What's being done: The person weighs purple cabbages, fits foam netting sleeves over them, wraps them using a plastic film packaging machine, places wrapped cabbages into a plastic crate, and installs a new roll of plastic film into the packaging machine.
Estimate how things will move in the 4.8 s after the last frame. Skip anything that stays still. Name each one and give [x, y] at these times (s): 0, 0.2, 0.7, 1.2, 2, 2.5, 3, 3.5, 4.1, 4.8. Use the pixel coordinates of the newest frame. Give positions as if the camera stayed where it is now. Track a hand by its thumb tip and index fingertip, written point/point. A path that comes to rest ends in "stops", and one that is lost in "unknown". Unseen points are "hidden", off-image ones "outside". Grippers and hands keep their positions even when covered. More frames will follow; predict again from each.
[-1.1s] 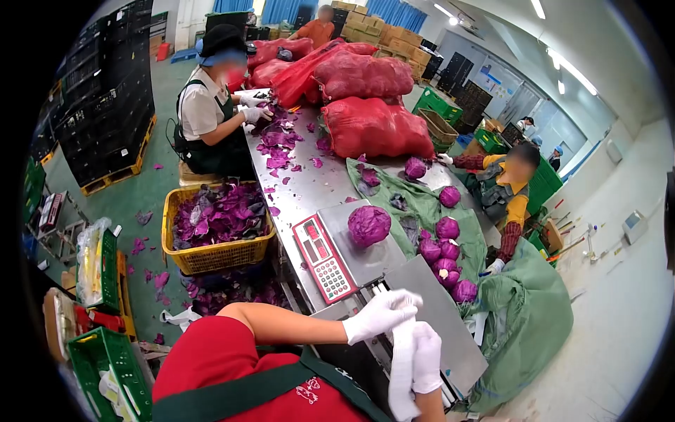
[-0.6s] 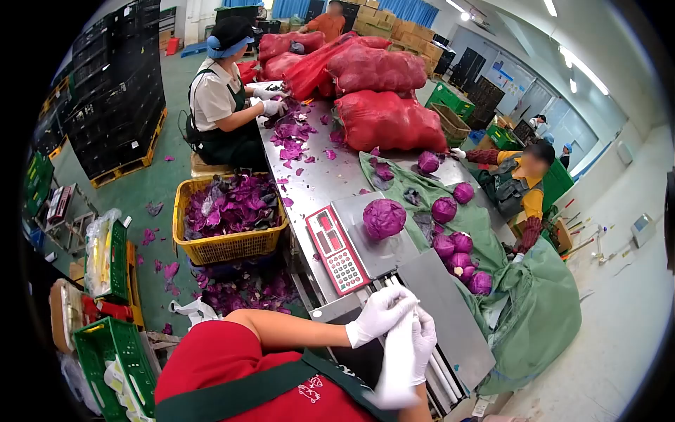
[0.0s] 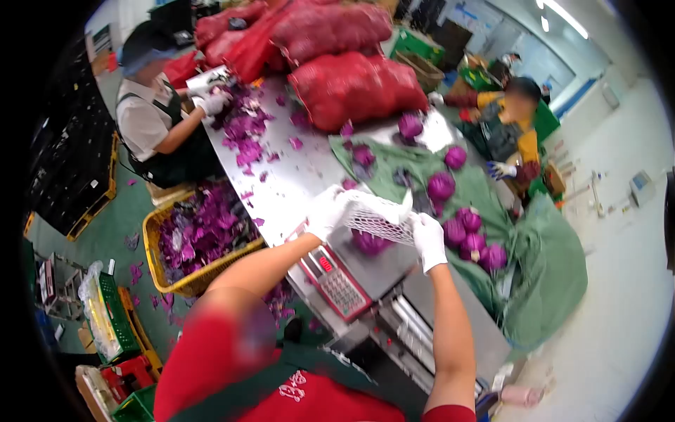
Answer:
purple cabbage: [371, 236] [371, 236] [359, 272] [351, 358] [433, 407] [472, 326] [476, 336] [476, 336] [476, 336] [417, 404]
white foam net sleeve: [378, 216] [377, 213] [361, 266] [355, 365] [432, 406] [472, 327] [476, 336] [476, 336] [476, 336] [417, 404]
clear plastic film sheet: hidden hidden hidden hidden hidden hidden hidden [449, 364] [489, 343] [422, 397]
left hand: [351, 194]/[344, 193] [354, 206]/[343, 208] [352, 234]/[372, 247] [356, 302]/[375, 323] [427, 358]/[438, 346] [493, 299]/[484, 306] [486, 315]/[483, 300] [418, 336]/[430, 339] [461, 346]/[501, 310] [438, 384]/[427, 401]
right hand: [412, 217]/[412, 220] [401, 222]/[404, 221] [402, 249]/[393, 251] [398, 394]/[372, 385] [453, 407]/[456, 386] [502, 316]/[484, 311] [501, 347]/[503, 342] [470, 390]/[466, 386] [512, 345]/[524, 332] outside/[419, 404]

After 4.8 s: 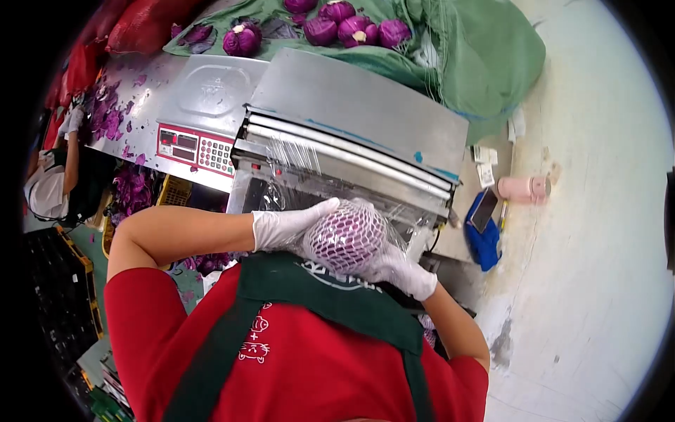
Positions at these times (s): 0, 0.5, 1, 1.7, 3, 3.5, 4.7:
purple cabbage: [345, 236] [348, 236] [328, 262] [287, 313] [421, 350] hidden hidden
white foam net sleeve: [345, 236] [348, 236] [328, 262] [289, 313] [421, 350] hidden hidden
clear plastic film sheet: [343, 224] [346, 241] [329, 264] [295, 316] [421, 350] hidden hidden
purple cabbage: [242, 40] [242, 40] [242, 40] [242, 40] [242, 40] [255, 39] [208, 83]
left hand: [339, 196]/[358, 227] [285, 235]/[287, 244] [295, 244]/[295, 251] [355, 297]/[359, 294] [211, 133]/[208, 116] [254, 39]/[244, 20] [215, 86]/[188, 70]
right hand: [369, 267]/[356, 234] [398, 275]/[388, 274] [349, 272]/[345, 274] [307, 294]/[310, 273] [431, 335]/[429, 337] [443, 321]/[449, 323] [421, 54]/[416, 50]

